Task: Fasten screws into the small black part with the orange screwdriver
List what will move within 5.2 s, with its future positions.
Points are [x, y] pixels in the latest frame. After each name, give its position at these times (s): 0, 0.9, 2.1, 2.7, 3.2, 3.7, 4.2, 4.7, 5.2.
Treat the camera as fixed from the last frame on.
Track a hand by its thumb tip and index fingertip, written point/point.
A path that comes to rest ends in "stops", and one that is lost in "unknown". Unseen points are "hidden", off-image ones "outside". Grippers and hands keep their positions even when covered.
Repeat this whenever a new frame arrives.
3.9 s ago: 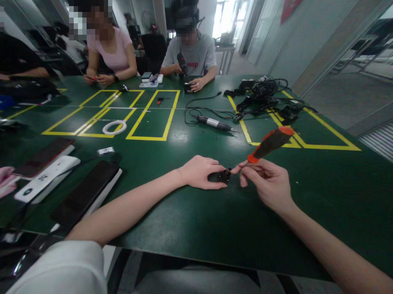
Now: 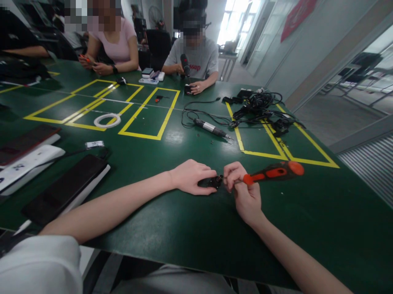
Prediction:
orange and black screwdriver: [264, 175] [266, 163] hidden hidden hidden hidden [222, 171] [223, 163] [220, 164]
small black plastic part: [211, 181] hidden hidden hidden hidden hidden [227, 195] [220, 189] [216, 187]
left hand: [215, 192]/[211, 182] [266, 169]/[284, 171] [241, 163]/[262, 168] [242, 162]/[253, 165] [246, 163]/[258, 166] [243, 164]/[262, 169] [233, 160]/[281, 152] [237, 158]/[287, 142] [233, 160]/[276, 146]
right hand: [230, 179]/[230, 193] [224, 180]/[216, 177] [207, 192]/[205, 190] [212, 193]/[206, 188] [211, 191]/[209, 191] [213, 191]/[208, 190] [208, 192]/[207, 187] [206, 191]/[204, 184] [206, 191]/[204, 184]

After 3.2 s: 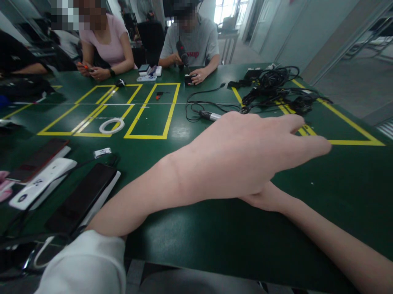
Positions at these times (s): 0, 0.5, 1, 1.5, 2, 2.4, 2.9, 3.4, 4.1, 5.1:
orange and black screwdriver: hidden hidden [241, 168] [241, 159] [238, 161] [236, 162] [234, 164] hidden hidden hidden
small black plastic part: hidden hidden [245, 190] [237, 184] [232, 183] [233, 182] [236, 184] [235, 183] [244, 188] [232, 184]
left hand: [270, 157]/[284, 157] [266, 158]/[290, 160] [253, 154]/[318, 138] [259, 152]/[327, 124] [254, 155]/[310, 132] [253, 154]/[305, 138] [243, 161]/[307, 141] [251, 153]/[343, 141] [260, 169]/[343, 163] [281, 166]/[258, 142]
right hand: [227, 187]/[225, 187] [229, 187]/[224, 187] [224, 189]/[222, 184] [222, 188]/[219, 181] [221, 188]/[218, 180] [221, 187]/[218, 180] [221, 187]/[219, 181] stops

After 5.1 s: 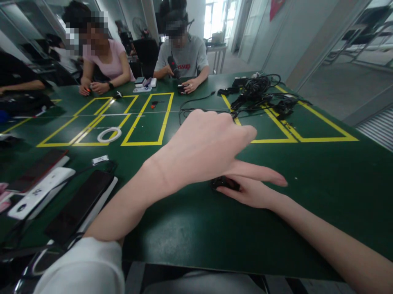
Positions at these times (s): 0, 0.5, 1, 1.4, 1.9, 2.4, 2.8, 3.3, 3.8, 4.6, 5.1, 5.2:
small black plastic part: [225, 184] [226, 182] [236, 187] [228, 185] [226, 183] [232, 185] [226, 184] [226, 182] [237, 189] [227, 184] [239, 189] [234, 186]
left hand: [259, 162]/[240, 142] [251, 151]/[274, 127] unknown

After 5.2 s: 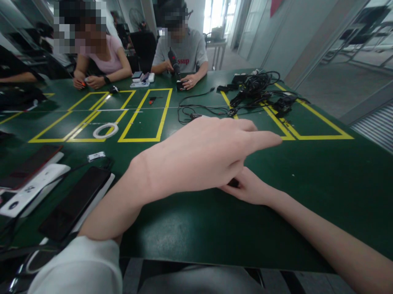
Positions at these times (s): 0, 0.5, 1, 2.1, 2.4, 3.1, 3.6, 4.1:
small black plastic part: [232, 183] [232, 183] [233, 184] [228, 181] [234, 184] [231, 183] [228, 181] [225, 179]
left hand: [238, 151]/[271, 144] [233, 154]/[272, 143] [233, 153]/[274, 144] [237, 148]/[255, 143] [234, 149]/[272, 138] [236, 148]/[291, 137] [248, 156]/[279, 143] [247, 145]/[245, 133]

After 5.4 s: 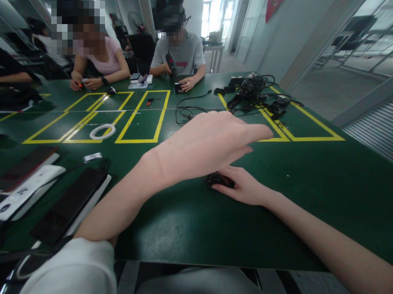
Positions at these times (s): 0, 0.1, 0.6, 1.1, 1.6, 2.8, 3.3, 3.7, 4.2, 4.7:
left hand: [242, 143]/[260, 144] [241, 147]/[246, 147] [233, 146]/[256, 143] [232, 145]/[293, 125] [235, 146]/[267, 124] [242, 149]/[241, 139] [237, 137]/[279, 140] [231, 150]/[248, 146] [239, 140]/[230, 132] [240, 147]/[283, 147]

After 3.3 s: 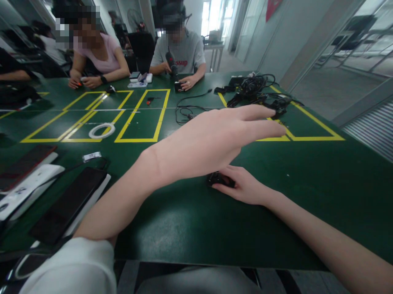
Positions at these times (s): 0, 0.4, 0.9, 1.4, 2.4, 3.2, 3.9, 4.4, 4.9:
orange and black screwdriver: hidden hidden hidden hidden [205, 140] [203, 176] [206, 177] [206, 177] [199, 168]
small black plastic part: [222, 180] [222, 181] [221, 179] [221, 181] [221, 179] [223, 178] [223, 173] [227, 178] [233, 165]
left hand: [238, 136]/[281, 139] [232, 149]/[249, 146] [241, 139]/[231, 131] [241, 147]/[285, 146] [225, 113]/[219, 114] [211, 178]/[226, 169] [202, 172]/[216, 165] [215, 172]/[222, 163] [208, 164]/[215, 158]
right hand: [212, 185]/[209, 179] [212, 185]/[212, 180] [212, 185]/[209, 178] [212, 185]/[209, 178] [211, 186]/[208, 180] [217, 177]/[219, 184] [219, 178]/[219, 177] [216, 188]/[217, 180] [223, 169]/[225, 165]

